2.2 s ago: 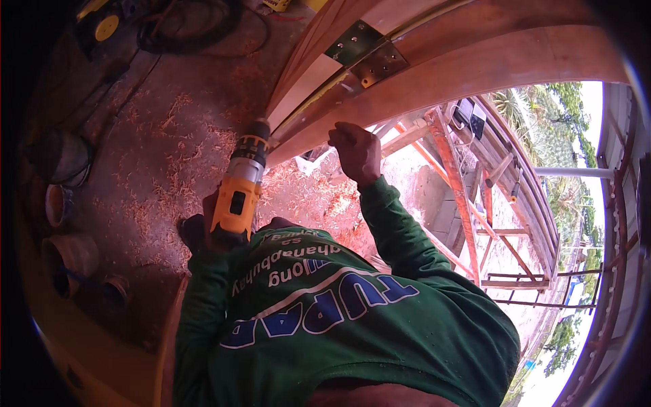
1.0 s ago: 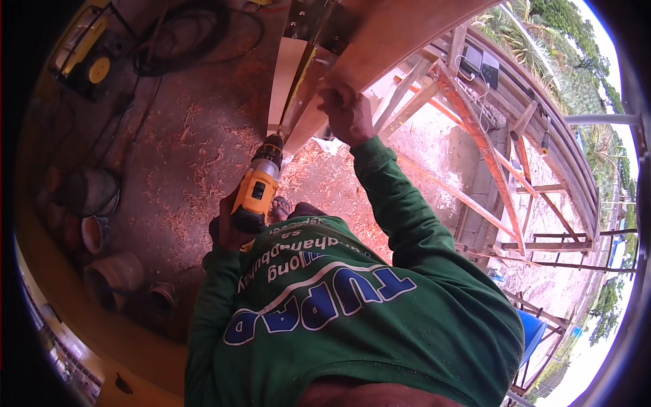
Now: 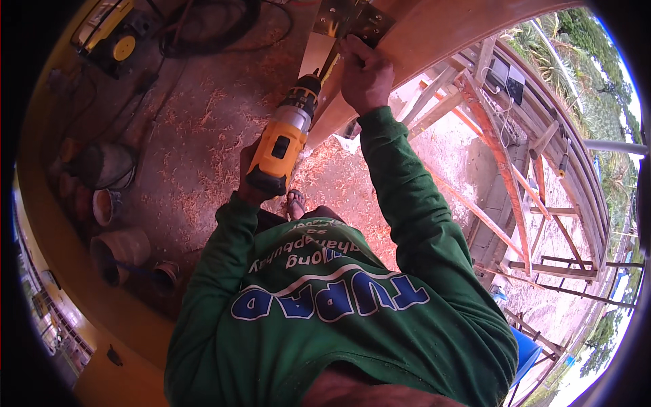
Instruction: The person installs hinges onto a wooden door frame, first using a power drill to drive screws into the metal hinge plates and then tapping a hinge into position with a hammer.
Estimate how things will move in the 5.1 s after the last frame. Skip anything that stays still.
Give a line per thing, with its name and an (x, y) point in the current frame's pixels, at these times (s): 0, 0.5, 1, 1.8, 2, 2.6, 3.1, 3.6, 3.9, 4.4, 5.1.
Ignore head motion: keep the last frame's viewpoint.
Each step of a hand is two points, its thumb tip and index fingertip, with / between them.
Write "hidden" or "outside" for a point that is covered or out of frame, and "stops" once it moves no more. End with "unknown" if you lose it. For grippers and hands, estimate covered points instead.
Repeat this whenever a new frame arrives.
yellow and black cordless drill: (284, 139) (261, 171) (240, 180) (222, 151) (208, 142) (228, 129) (250, 166) (271, 169) (264, 169) (201, 196) (93, 194)
left hand: (291, 157)/(283, 134) (271, 181)/(263, 161) (247, 194)/(241, 177) (217, 167)/(227, 151) (205, 160)/(213, 141) (224, 151)/(230, 128) (254, 192)/(252, 172) (278, 196)/(271, 170) (269, 200)/(255, 179) (211, 220)/(190, 202) (106, 209)/(104, 200)
right hand: (349, 49)/(351, 39) (337, 46)/(340, 51) (373, 71)/(414, 63) (335, 31)/(426, 40) (324, 34)/(409, 38) (342, 30)/(424, 39) (371, 39)/(454, 48) (412, 57)/(470, 57) (410, 119)/(429, 111) (290, 180)/(293, 167) (176, 151)/(180, 141)

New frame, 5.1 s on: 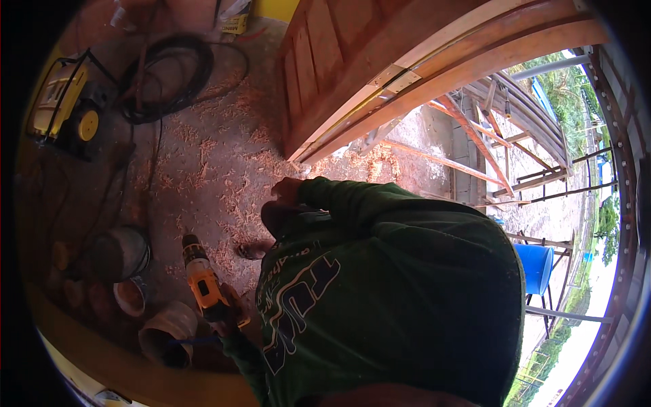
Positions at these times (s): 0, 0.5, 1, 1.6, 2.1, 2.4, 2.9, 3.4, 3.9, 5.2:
yellow and black cordless drill: (203, 281) (188, 313) (221, 387) outside outside outside (180, 405) (168, 361) (211, 264) (328, 154)
left hand: (235, 285)/(220, 280) (190, 315)/(184, 311) (223, 384)/(220, 384) outside outside outside (172, 404)/(181, 403) (152, 359)/(164, 355) (193, 278)/(205, 266) (324, 166)/(326, 155)
right hand: (280, 203)/(273, 194) (247, 196)/(247, 188) (151, 247)/(151, 242) outside outside outside outside (190, 404)/(193, 405) (253, 346)/(248, 350) (404, 127)/(401, 123)

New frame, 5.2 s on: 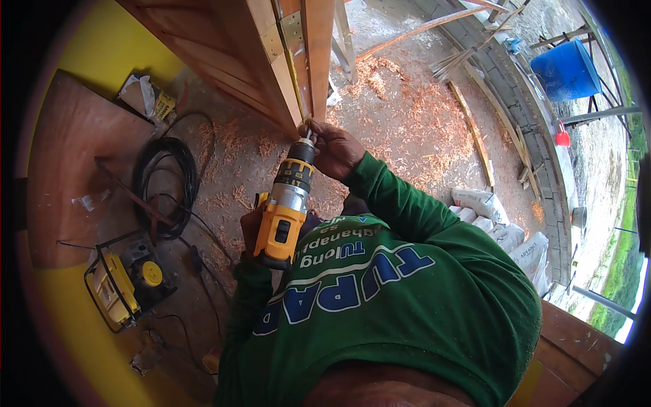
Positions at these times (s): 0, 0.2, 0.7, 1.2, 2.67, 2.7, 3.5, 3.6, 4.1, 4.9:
yellow and black cordless drill: (287, 206) (294, 185) (343, 116) (354, 95) (354, 102) (354, 100) (347, 100) (345, 100) (338, 97) (362, 143)
small metal screw: (309, 131) (299, 111) (296, 62) (301, 55) (302, 63) (302, 62) (297, 59) (293, 59) (284, 57) hidden
left hand: (292, 217)/(287, 207) (285, 188)/(292, 181) (344, 123)/(335, 119) (361, 102)/(346, 97) (359, 104)/(335, 102) (361, 104)/(337, 100) (334, 111)/(334, 105) (338, 108)/(335, 105) (315, 112)/(324, 100) (383, 140)/(374, 135)
right hand: (319, 122)/(311, 124) (305, 98)/(298, 103) (313, 74)/(302, 68) (306, 59)/(303, 65) (306, 61)/(300, 66) (306, 59)/(300, 64) (329, 81)/(323, 89) (327, 81)/(321, 88) (324, 84)/(312, 82) (404, 91)/(401, 91)

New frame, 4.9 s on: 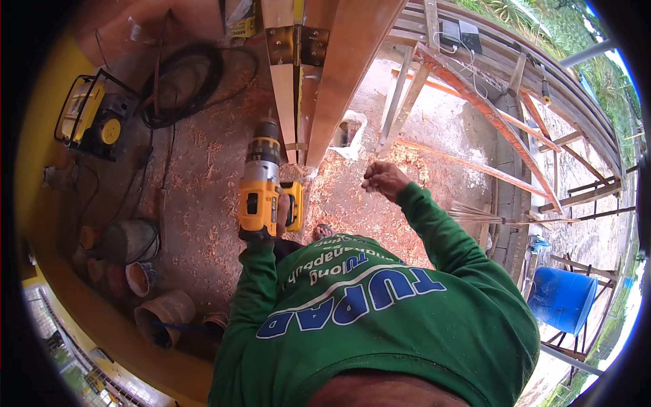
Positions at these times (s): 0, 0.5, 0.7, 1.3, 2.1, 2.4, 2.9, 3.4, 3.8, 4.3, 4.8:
yellow and black cordless drill: (260, 185) (306, 227) (310, 229) (311, 229) (308, 231) (286, 216) (289, 209) (291, 187) (285, 175) (297, 152) (288, 150)
small metal screw: hidden hidden (354, 187) (350, 152) (333, 148) (320, 139) (309, 130) (298, 108) (295, 98) (300, 77) (295, 74)
left hand: (284, 202)/(281, 189) (288, 228)/(308, 230) (291, 232)/(308, 230) (280, 229)/(308, 227) (290, 233)/(308, 226) (299, 238)/(292, 220) (299, 230)/(279, 209) (273, 191)/(286, 181) (278, 175)/(298, 171) (275, 153)/(300, 151) (274, 155)/(285, 143)
right hand: (369, 179)/(366, 176) (366, 200)/(360, 200) (367, 179)/(362, 178) (357, 156)/(344, 159) (340, 144)/(331, 145) (328, 131)/(319, 133) (315, 123)/(307, 126) (302, 103)/(295, 108) (304, 94)/(293, 98) (303, 79)/(295, 80) (292, 93)/(289, 87)

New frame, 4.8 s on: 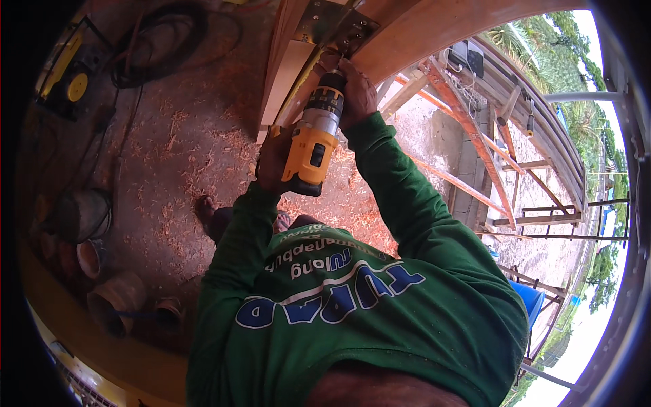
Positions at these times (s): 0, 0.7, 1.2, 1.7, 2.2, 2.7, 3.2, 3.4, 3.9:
yellow and black cordless drill: (315, 137) (311, 135) (310, 131) (317, 128) (325, 122) (314, 142) (229, 259) (190, 292) (117, 342)
left hand: (300, 140)/(310, 127) (303, 151)/(305, 128) (302, 147)/(306, 120) (312, 133)/(309, 109) (310, 119)/(322, 111) (333, 172)/(331, 158) (243, 273)/(226, 253) (202, 309)/(190, 296) (127, 351)/(126, 347)
right hand: (335, 71)/(330, 64) (326, 75)/(323, 65) (328, 66)/(322, 58) (322, 98)/(309, 101) (332, 90)/(324, 91) (383, 137)/(366, 137) (282, 188)/(282, 181) (227, 247)/(230, 244) (94, 323)/(95, 315)

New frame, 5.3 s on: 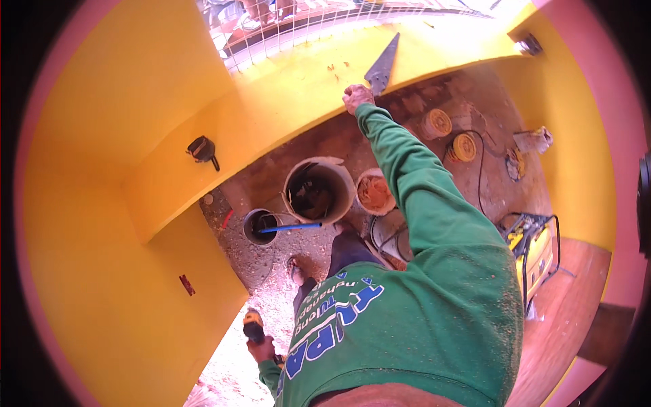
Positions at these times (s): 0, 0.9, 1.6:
yellow and black cordless drill: (253, 327) (324, 291) (342, 356)
left hand: (269, 338)/(264, 338) (344, 296)/(337, 301) (345, 346)/(337, 346)
right hand: (344, 99)/(346, 95) (326, 59)/(328, 60) (285, 220)/(279, 222)

